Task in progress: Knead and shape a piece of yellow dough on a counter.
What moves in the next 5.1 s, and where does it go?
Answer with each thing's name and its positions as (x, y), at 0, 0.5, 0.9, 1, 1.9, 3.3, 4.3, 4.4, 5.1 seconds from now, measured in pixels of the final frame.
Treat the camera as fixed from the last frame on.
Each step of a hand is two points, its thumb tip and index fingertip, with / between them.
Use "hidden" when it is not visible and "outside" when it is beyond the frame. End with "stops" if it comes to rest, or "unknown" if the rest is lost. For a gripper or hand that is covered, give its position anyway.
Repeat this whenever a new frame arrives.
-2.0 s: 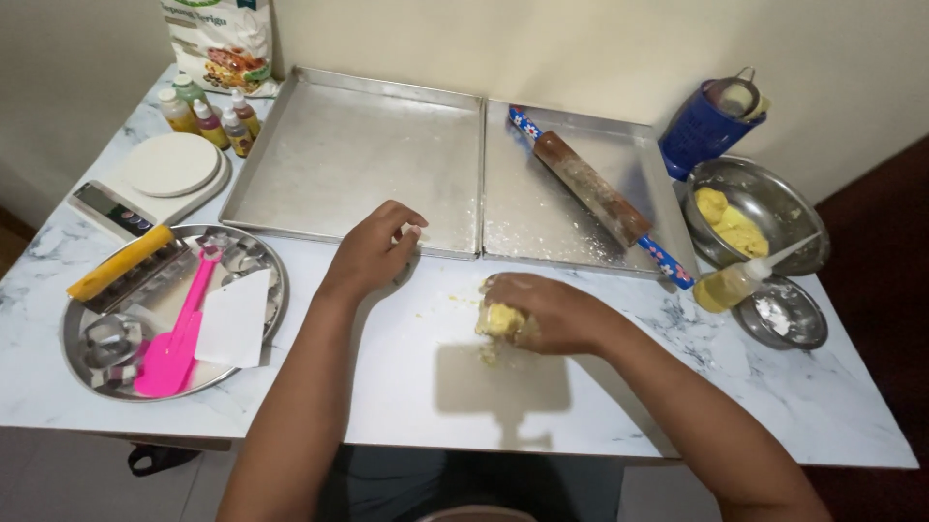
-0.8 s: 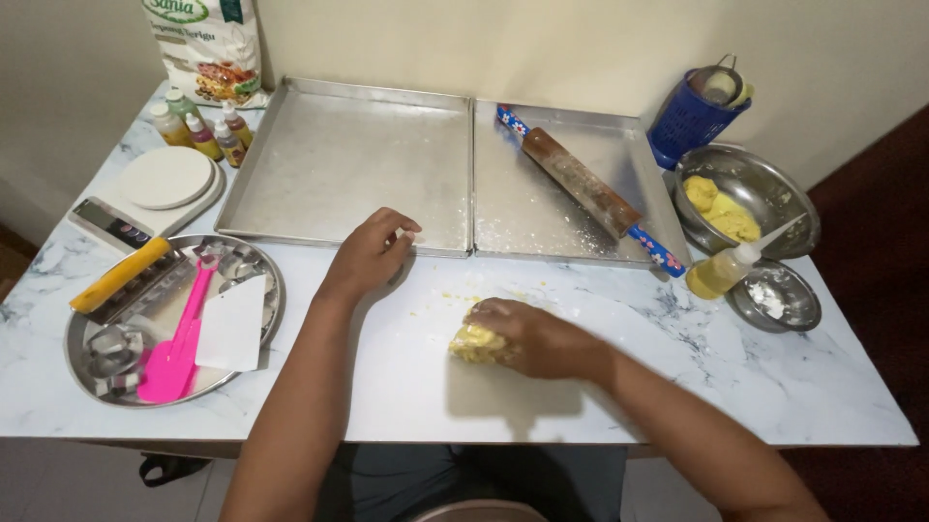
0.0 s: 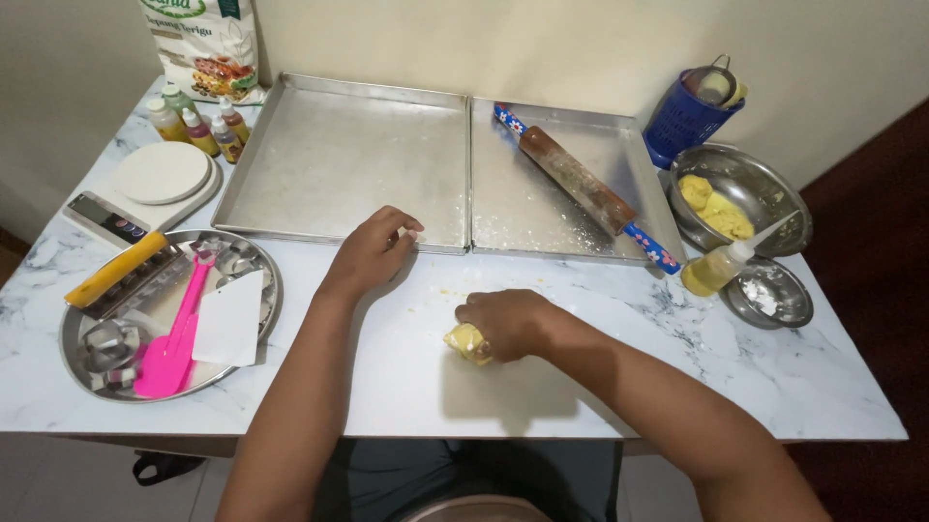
piece of yellow dough: (467, 342) (461, 340) (460, 342) (464, 343) (442, 323) (428, 334) (417, 333) (421, 318) (488, 307)
right hand: (485, 361)/(468, 330) (483, 348)/(464, 327) (483, 381)/(449, 334) (486, 369)/(464, 342) (450, 346)/(432, 277) (446, 324)/(426, 314) (433, 343)/(398, 305) (435, 349)/(409, 321) (489, 327)/(483, 299)

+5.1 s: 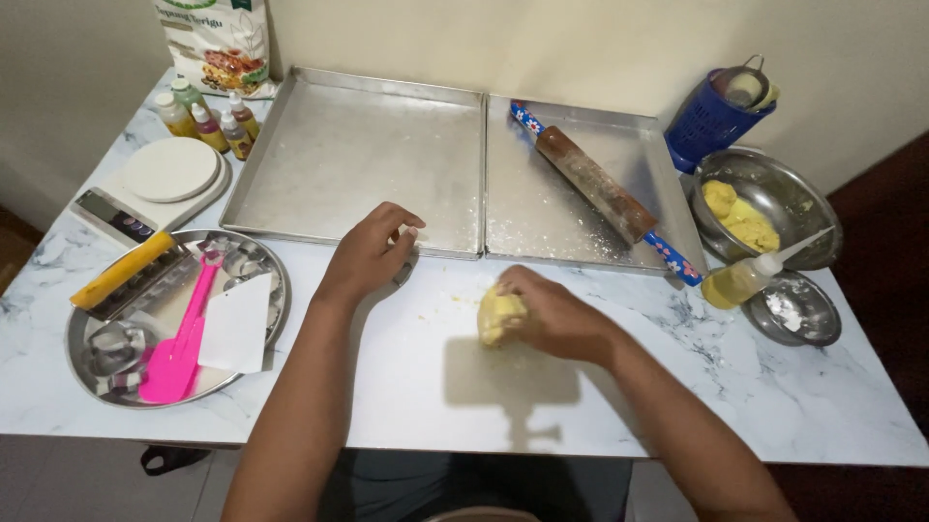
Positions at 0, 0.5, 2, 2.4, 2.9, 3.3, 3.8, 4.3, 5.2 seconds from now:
piece of yellow dough: (499, 315) (538, 320) (567, 306) (577, 313) (556, 311) (602, 300) (552, 306) (596, 308) (575, 316)
left hand: (413, 232)/(418, 227) (418, 234)/(421, 231) (435, 244)/(437, 242) stops
right hand: (500, 336)/(494, 306) (530, 355)/(535, 296) (581, 305)/(577, 282) (557, 298)/(552, 275) (561, 296)/(554, 284) (550, 280)/(547, 287) (560, 334)/(545, 287) (611, 320)/(605, 284) (592, 323)/(581, 303)

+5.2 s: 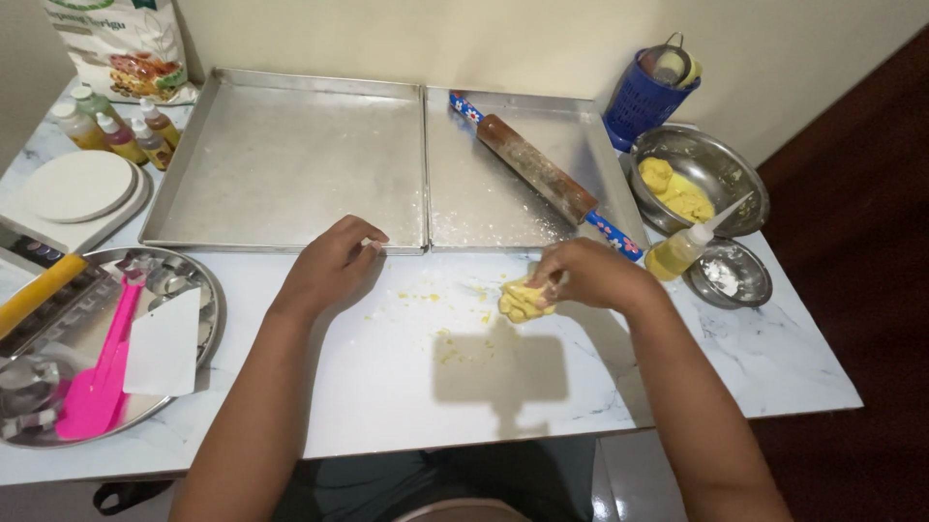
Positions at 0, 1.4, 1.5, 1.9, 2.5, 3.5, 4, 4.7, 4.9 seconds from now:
piece of yellow dough: (525, 302) (512, 294) (511, 294) (512, 306) (512, 318) (509, 304) (508, 325) stops
left hand: (380, 244)/(383, 244) (427, 273)/(434, 272) (456, 284)/(463, 276) (502, 320)/(513, 268) (499, 343)/(511, 299) (499, 313)/(506, 283) (490, 334)/(512, 273) (496, 337)/(505, 320) (494, 321)/(498, 326)
right hand: (542, 307)/(530, 289) (520, 314)/(524, 284) (520, 314)/(522, 285) (534, 323)/(518, 286) (528, 341)/(515, 294) (516, 307)/(519, 288) (523, 335)/(511, 304) (523, 339)/(510, 318) (514, 332)/(507, 316)

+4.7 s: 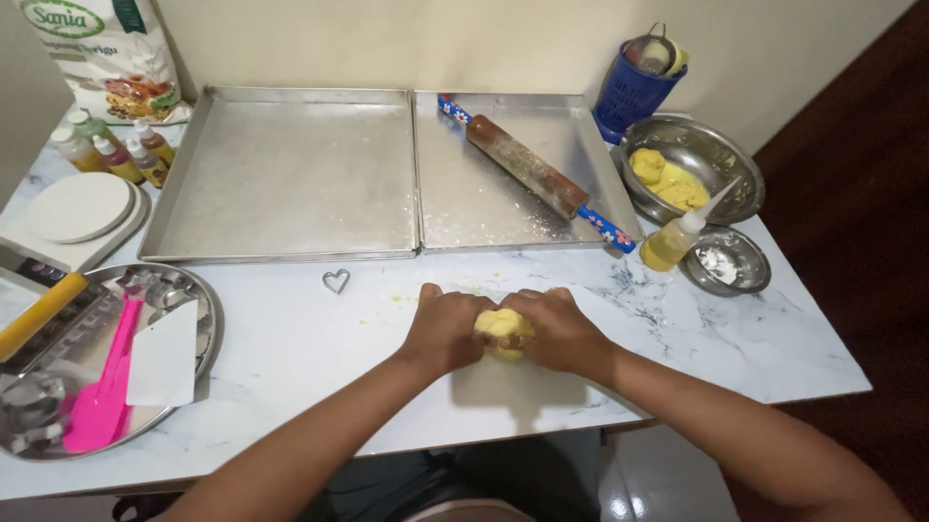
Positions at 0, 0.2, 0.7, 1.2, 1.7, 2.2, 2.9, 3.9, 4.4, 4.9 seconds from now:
piece of yellow dough: (504, 331) (500, 328) (504, 333) (499, 355) (505, 343) (475, 278) (470, 287) (468, 288) (465, 288) (463, 294)
left hand: (485, 341)/(494, 324) (483, 325)/(487, 330) (462, 344)/(498, 296) (479, 380)/(506, 327) (498, 365)/(503, 331) (472, 305)/(468, 258) (471, 286)/(460, 269) (466, 302)/(458, 273) (462, 297)/(458, 275) (459, 288)/(450, 262)
right hand: (512, 342)/(498, 322) (503, 335)/(495, 320) (531, 329)/(505, 306) (525, 381)/(503, 334) (530, 360)/(512, 329) (491, 280)/(461, 251) (493, 294)/(469, 260) (476, 296)/(474, 271) (481, 291)/(476, 272) (475, 283)/(464, 271)

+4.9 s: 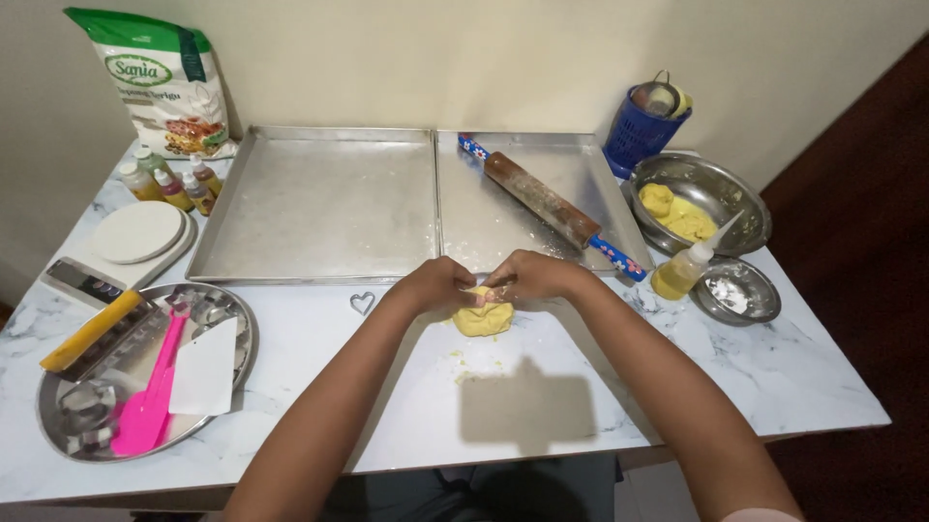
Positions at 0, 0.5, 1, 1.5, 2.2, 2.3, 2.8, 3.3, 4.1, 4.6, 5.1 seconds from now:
piece of yellow dough: (482, 313) (487, 310) (487, 305) (495, 338) (489, 350) (491, 356) (486, 369) (450, 300) (451, 315) stops
left hand: (479, 306)/(470, 283) (488, 309)/(471, 296) (471, 302)/(474, 298) (487, 350)/(482, 313) (474, 363)/(472, 314) (472, 369)/(477, 326) (482, 403)/(465, 346) (433, 320)/(430, 296) (437, 330)/(436, 302) (430, 334)/(435, 292) (430, 299)/(433, 282)
right hand: (494, 302)/(484, 291) (491, 312)/(486, 291) (486, 302)/(491, 289) (503, 355)/(505, 324) (500, 370)/(497, 343) (507, 376)/(499, 347) (511, 400)/(504, 342) (461, 322)/(456, 282) (461, 317)/(460, 300) (468, 326)/(453, 294) (518, 312)/(511, 285)

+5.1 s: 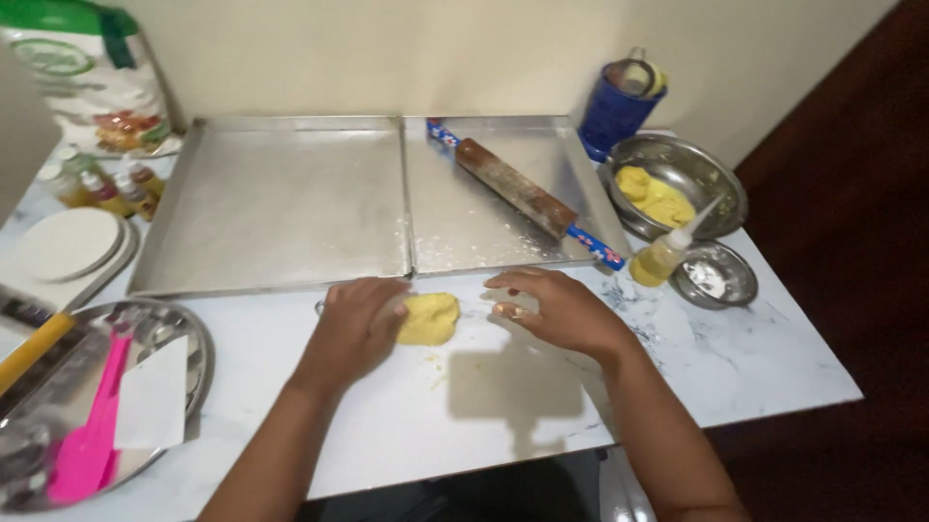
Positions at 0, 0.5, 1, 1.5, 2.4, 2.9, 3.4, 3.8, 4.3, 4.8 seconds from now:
left hand: (402, 307)/(405, 288) (485, 315)/(491, 300) (478, 330)/(485, 315) (476, 330)/(484, 317) (476, 328)/(484, 316) (474, 328)/(483, 317) (411, 289)/(420, 280) (346, 278)/(350, 264) (355, 286)/(363, 274) (415, 335)/(417, 295)
right hand: (495, 316)/(487, 287) (722, 294)/(716, 281) (709, 286)/(685, 265) (702, 286)/(683, 268) (715, 291)/(681, 270) (709, 283)/(687, 272) (727, 268)/(719, 254) (595, 292)/(580, 282) (425, 315)/(405, 309) (438, 337)/(419, 300)

